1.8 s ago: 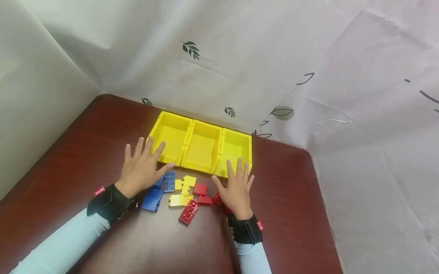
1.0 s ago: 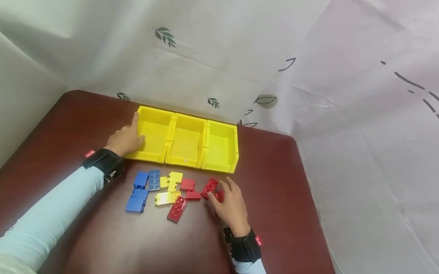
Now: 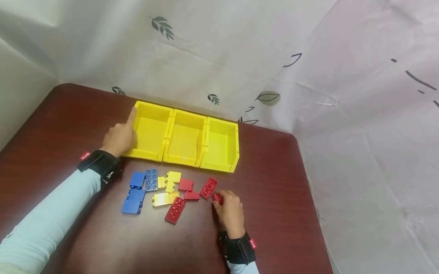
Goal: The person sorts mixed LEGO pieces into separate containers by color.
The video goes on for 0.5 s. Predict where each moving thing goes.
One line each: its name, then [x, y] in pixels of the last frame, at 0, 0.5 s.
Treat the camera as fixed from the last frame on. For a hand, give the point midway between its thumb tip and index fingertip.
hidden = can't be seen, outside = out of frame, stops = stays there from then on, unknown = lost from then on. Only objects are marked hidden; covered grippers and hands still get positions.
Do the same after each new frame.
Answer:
small red square brick: [217, 199] [223, 174]
right hand: [215, 199] [224, 169]

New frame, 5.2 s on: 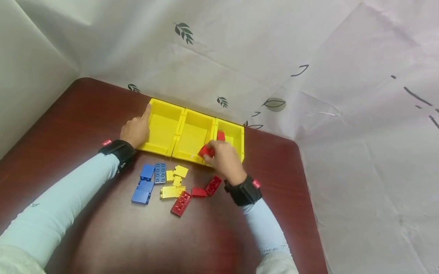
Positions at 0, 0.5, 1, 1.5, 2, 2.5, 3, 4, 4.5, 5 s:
red square brick: [205, 152] [226, 127] [222, 130] stops
long red brick: [180, 203] [180, 203] [180, 203] [180, 203] [180, 203] [180, 203] [178, 210] [177, 211] [180, 204] [226, 144]
right hand: [204, 154] [225, 128] [222, 131] [221, 131] [223, 130] [202, 137] [177, 213] [178, 210] [181, 206] [223, 146]

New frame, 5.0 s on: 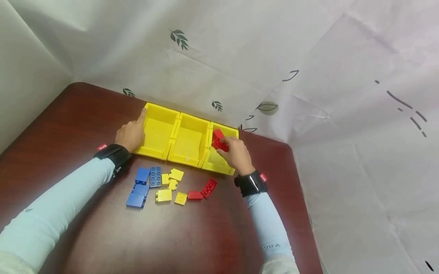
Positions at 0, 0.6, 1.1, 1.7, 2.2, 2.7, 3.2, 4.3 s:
long red brick: [221, 146] [215, 153] [214, 149] [214, 148] [214, 153] stops
narrow red brick: [195, 196] [195, 196] [195, 196] [195, 196] [195, 196] [192, 196] [191, 196] [211, 153]
right hand: [218, 148] [212, 152] [212, 152] [212, 151] [207, 155] [189, 198] [190, 199] [210, 156]

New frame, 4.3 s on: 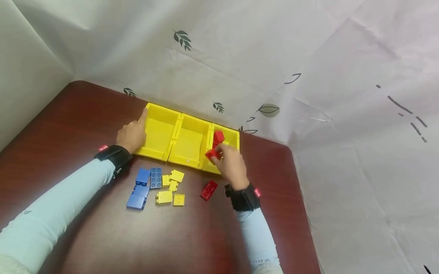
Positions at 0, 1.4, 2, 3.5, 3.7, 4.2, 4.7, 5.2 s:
narrow red brick: [212, 155] [216, 146] stops
long red brick: [209, 190] [209, 190] [209, 190] [207, 190] [207, 190] [205, 192] [222, 158] [225, 142]
right hand: [212, 157] [216, 147] [216, 146] [203, 193] [203, 193] [201, 195] [218, 161] [223, 147]

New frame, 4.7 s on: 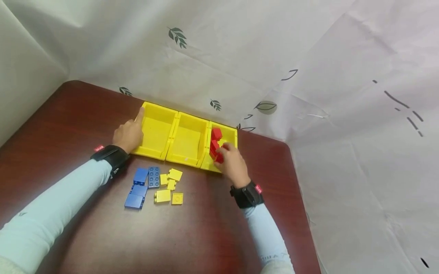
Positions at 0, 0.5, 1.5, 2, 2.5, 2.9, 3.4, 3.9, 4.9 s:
long red brick: [219, 156] [222, 140] [222, 147] stops
small yellow brick: [163, 179] [163, 179] [163, 179] [163, 179] [163, 179] [163, 179] [163, 181] [163, 185] [157, 145]
right hand: [215, 160] [221, 145] [219, 140] [220, 140] [212, 133] [175, 158] [157, 186] [158, 188] [148, 149]

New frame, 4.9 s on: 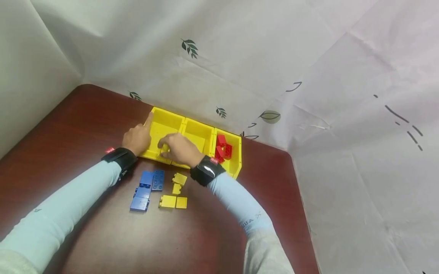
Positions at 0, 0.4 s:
small yellow brick: [165, 148] [163, 126]
right hand: [157, 152] [158, 129]

